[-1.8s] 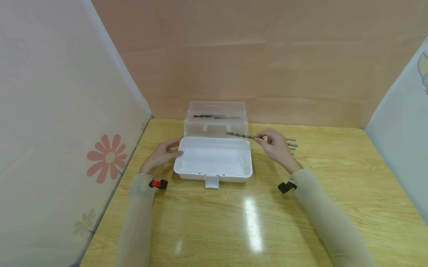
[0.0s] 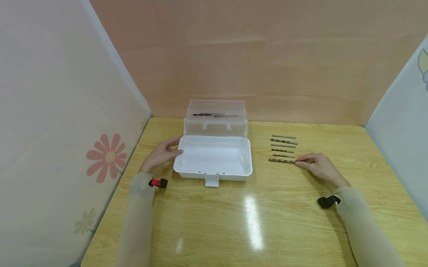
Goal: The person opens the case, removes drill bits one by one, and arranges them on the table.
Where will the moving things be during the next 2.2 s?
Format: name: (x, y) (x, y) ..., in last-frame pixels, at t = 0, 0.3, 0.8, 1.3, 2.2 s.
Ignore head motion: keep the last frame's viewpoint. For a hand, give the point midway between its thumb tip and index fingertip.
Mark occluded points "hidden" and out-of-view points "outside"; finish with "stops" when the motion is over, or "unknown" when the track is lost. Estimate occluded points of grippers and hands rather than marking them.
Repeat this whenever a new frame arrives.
right hand: (301, 163) (302, 163) (302, 163) (302, 162) (276, 121)

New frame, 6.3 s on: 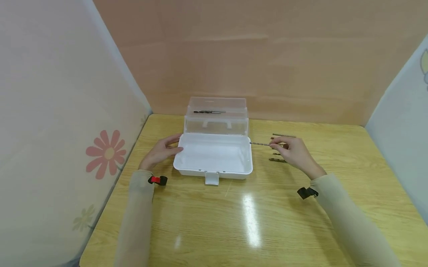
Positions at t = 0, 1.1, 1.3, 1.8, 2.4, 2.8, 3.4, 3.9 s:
thin silver drill bit: (264, 145) (287, 168) stops
right hand: (275, 146) (297, 169) (297, 170) (296, 169) (296, 168) (292, 159) (274, 141) (260, 126)

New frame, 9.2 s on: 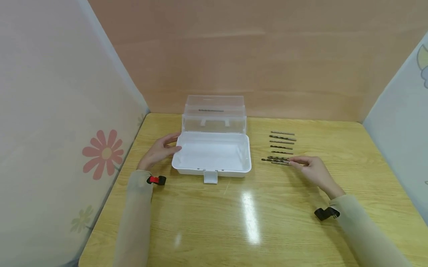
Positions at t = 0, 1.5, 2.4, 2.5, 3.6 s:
black drill bit with silver shank: (278, 162) (285, 169) stops
right hand: (293, 162) (299, 171) (302, 166) (301, 163) (262, 117)

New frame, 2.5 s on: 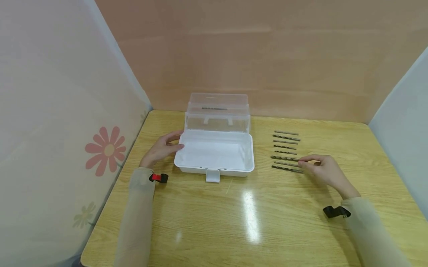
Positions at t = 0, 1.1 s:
right hand: (305, 163) (266, 116)

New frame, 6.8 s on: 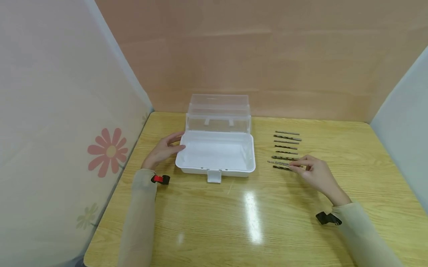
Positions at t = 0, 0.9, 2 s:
short silver drill bit: (282, 164) (288, 174) (288, 174)
right hand: (295, 168) (301, 178) (300, 178)

